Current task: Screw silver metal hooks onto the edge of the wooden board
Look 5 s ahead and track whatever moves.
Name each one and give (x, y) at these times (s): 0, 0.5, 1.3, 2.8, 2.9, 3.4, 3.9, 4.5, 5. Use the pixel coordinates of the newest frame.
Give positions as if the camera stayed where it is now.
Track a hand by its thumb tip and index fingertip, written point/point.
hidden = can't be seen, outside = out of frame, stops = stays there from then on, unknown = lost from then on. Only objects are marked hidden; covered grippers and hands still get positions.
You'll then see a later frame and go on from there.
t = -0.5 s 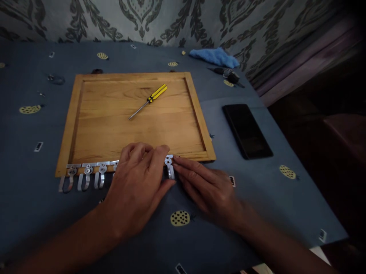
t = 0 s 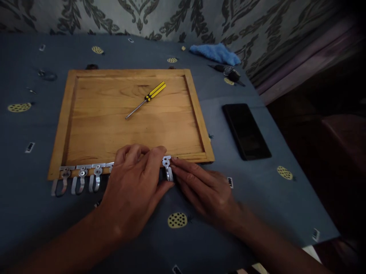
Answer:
silver metal hook rail: (113, 167) (113, 166) (113, 167) (117, 174) (113, 174) (112, 174) (112, 173) (110, 177) (114, 170)
left hand: (163, 173)/(168, 155) (162, 173)/(168, 156) (161, 173)/(168, 154) (98, 176)/(96, 158) (77, 173)/(76, 158) (98, 187)/(96, 172) (118, 204)/(110, 186) (105, 202)/(102, 184) (145, 189)/(145, 162)
right hand: (182, 178)/(170, 168) (182, 179)/(168, 167) (181, 180)/(169, 173) (177, 180)/(165, 176) (176, 180)/(165, 175) (175, 178)/(162, 172) (174, 177)/(158, 171) (174, 176)/(157, 172) (175, 179)/(160, 171)

